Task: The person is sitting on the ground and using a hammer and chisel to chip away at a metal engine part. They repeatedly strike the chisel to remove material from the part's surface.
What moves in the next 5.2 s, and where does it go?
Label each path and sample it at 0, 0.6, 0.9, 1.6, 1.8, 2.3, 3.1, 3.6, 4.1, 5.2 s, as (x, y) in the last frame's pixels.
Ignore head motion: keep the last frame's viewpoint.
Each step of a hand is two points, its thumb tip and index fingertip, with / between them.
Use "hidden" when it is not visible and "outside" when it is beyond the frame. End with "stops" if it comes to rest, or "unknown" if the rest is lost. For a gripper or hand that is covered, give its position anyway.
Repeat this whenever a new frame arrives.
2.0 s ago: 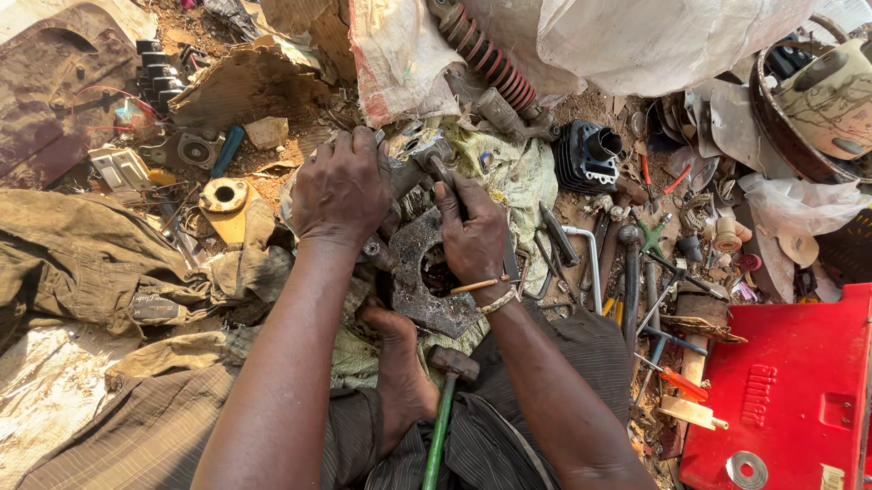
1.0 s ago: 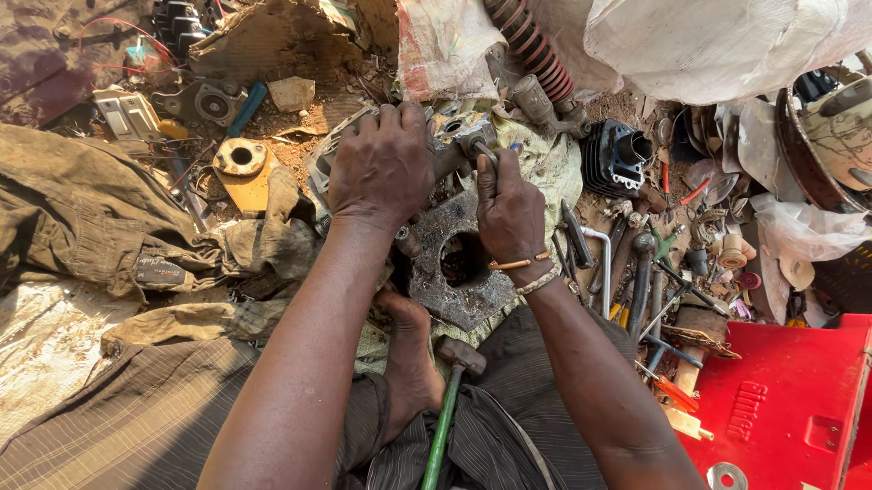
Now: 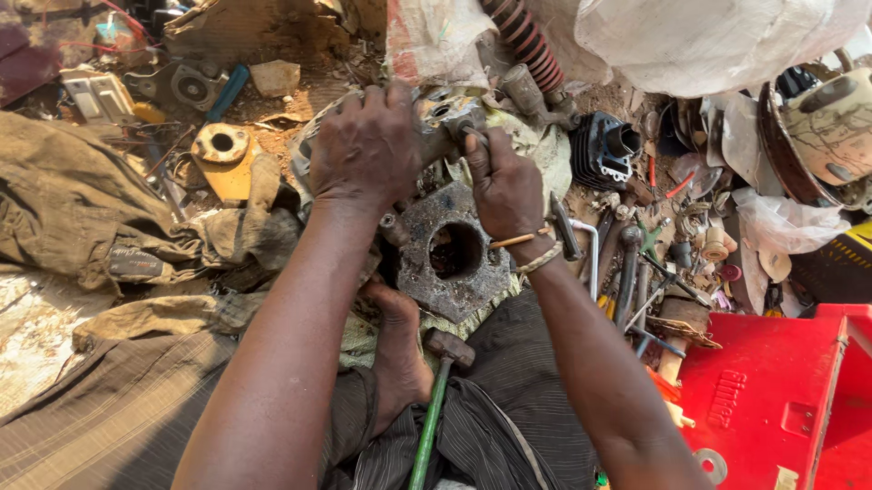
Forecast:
grey metal engine casing: (384, 163) (382, 164) (375, 168) (371, 165) (369, 167) (365, 168) (367, 162) (357, 172) (363, 162) (353, 178)
L-shaped dark hex key: (493, 158) (490, 157) (488, 139) (488, 139) (488, 139) (488, 139) (488, 139) (488, 139) (488, 139) (402, 183)
green-handled hammer: (436, 397) (436, 397) (436, 397) (474, 399) (514, 375) (504, 216) (528, 215) (517, 210) (526, 343) (469, 388)
left hand: (416, 105)/(383, 92) (405, 92)/(381, 101) (391, 83)/(370, 90) (382, 81)/(366, 87) (377, 83)/(371, 78) (376, 75)/(373, 77) (383, 73)/(368, 77) (377, 70)/(365, 80) (383, 69)/(365, 71) (349, 113)/(329, 102)
right hand: (472, 140)/(479, 142) (461, 132)/(478, 129) (564, 222)/(569, 217) (460, 387)/(460, 364) (505, 365)/(517, 325) (496, 199)/(519, 156) (508, 189)/(540, 142) (506, 188)/(522, 145) (521, 316)/(521, 289) (427, 209)/(420, 204)

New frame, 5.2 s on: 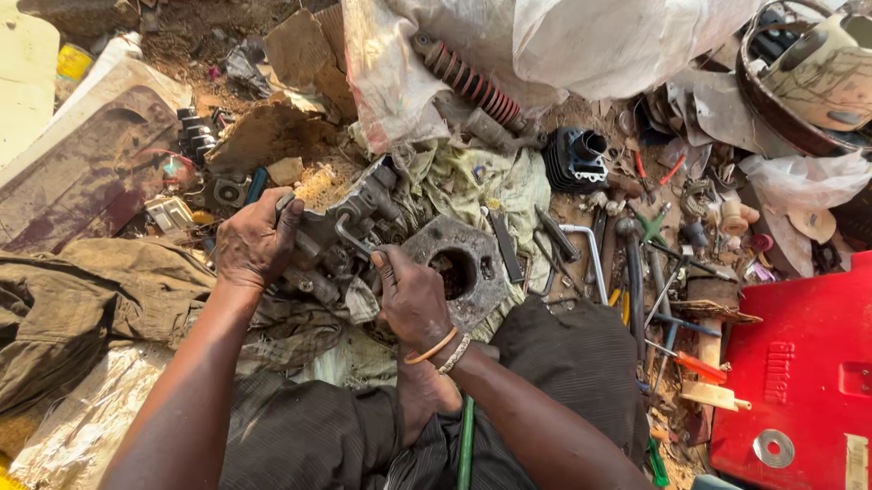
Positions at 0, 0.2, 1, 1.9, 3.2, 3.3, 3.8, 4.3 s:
grey metal engine casing: (324, 248) (335, 257) (369, 212) (346, 223) (337, 215) stops
L-shaped dark hex key: (357, 244) (384, 268) (468, 166) (456, 187) (456, 194) (457, 189) (462, 189) (462, 184)
green-handled hammer: (469, 415) (469, 415) (469, 415) (469, 415) (509, 345) (567, 335) (514, 307) (533, 297)
left hand: (307, 200)/(296, 195) (324, 215)/(311, 207) (384, 137)/(370, 151) (457, 185)/(429, 158) (456, 184)/(421, 155) (456, 187)/(422, 159) (462, 186)/(422, 151) (464, 186)/(422, 147)
right hand: (375, 260)/(380, 257) (386, 288)/(394, 290) (462, 165)/(478, 183) (561, 315)/(565, 306) (500, 355)/(495, 341) (521, 354)/(513, 339) (502, 340)/(509, 343) (525, 338)/(535, 334)

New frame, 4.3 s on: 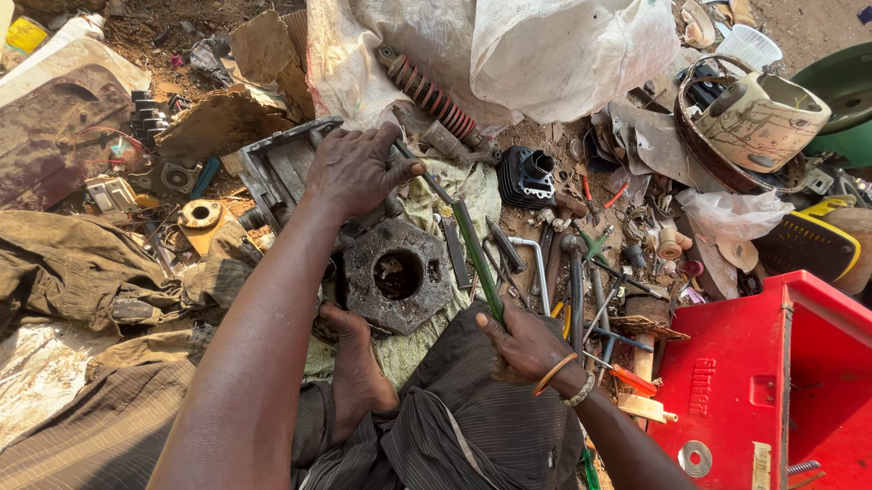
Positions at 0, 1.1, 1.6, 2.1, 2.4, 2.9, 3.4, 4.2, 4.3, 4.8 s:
L-shaped dark hex key: (424, 173) (421, 173) (401, 150) (390, 133) (395, 143) (394, 134) (373, 130) (379, 113) (374, 112) (361, 99)
green-handled hammer: (488, 283) (496, 274) (478, 252) (479, 227) (471, 230) (470, 227) (474, 212) (490, 175) (485, 170) (474, 151)
left hand: (424, 173)/(389, 140) (420, 169)/(391, 136) (417, 163)/(391, 124) (405, 148)/(381, 134) (414, 169)/(401, 127) (407, 153)/(385, 124) (351, 123)/(318, 77) (339, 145)/(285, 106) (336, 148)/(282, 107) (338, 138)/(277, 99)
right hand: (479, 320)/(490, 321) (496, 313)/(511, 318) (489, 298)/(490, 280) (529, 271)/(501, 225) (498, 264)/(486, 231) (542, 262)/(538, 252) (528, 229)/(553, 226) (552, 188)/(563, 189) (551, 180)/(564, 183) (533, 164)/(545, 168)

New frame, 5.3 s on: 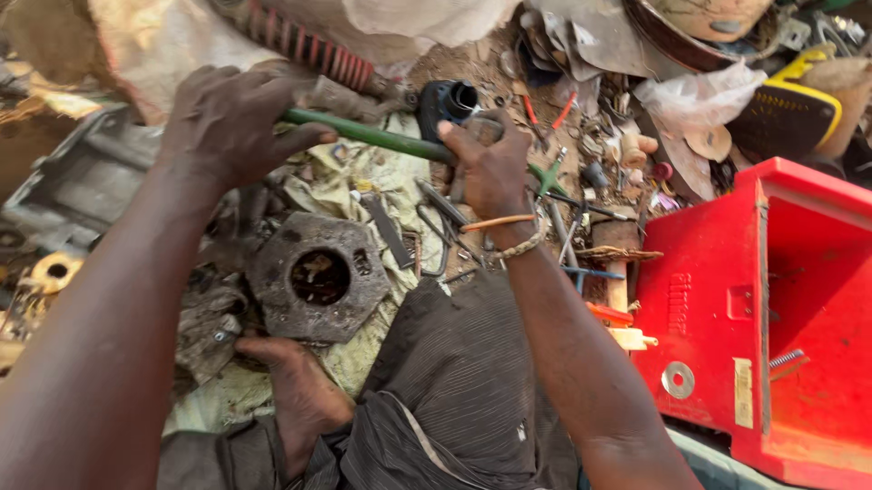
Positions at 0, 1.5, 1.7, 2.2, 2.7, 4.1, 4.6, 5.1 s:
grey metal engine casing: (143, 211) (139, 212) (140, 214) (140, 200) (116, 228) (115, 241) (110, 244) (123, 256)
green-handled hammer: (388, 140) (381, 139) (383, 143) (379, 87) (344, 115) (335, 100) (325, 96) (322, 97)
black-handled steel hammer: hidden (494, 371) (542, 281) (587, 206) (520, 207) (551, 218) (546, 278) (592, 287)
left hand: (329, 143)/(284, 119) (319, 142)/(258, 138) (324, 147)/(265, 143) (313, 122)/(273, 114) (295, 116)/(248, 125) (273, 108)/(223, 128) (266, 119)/(213, 139) (266, 121)/(213, 142)
right hand: (456, 124)/(466, 125) (489, 378)/(472, 348) (514, 296)/(521, 280) (550, 262)/(571, 249) (515, 243)/(535, 226) (534, 228)/(540, 195) (531, 231)/(542, 219) (561, 256)/(574, 277)

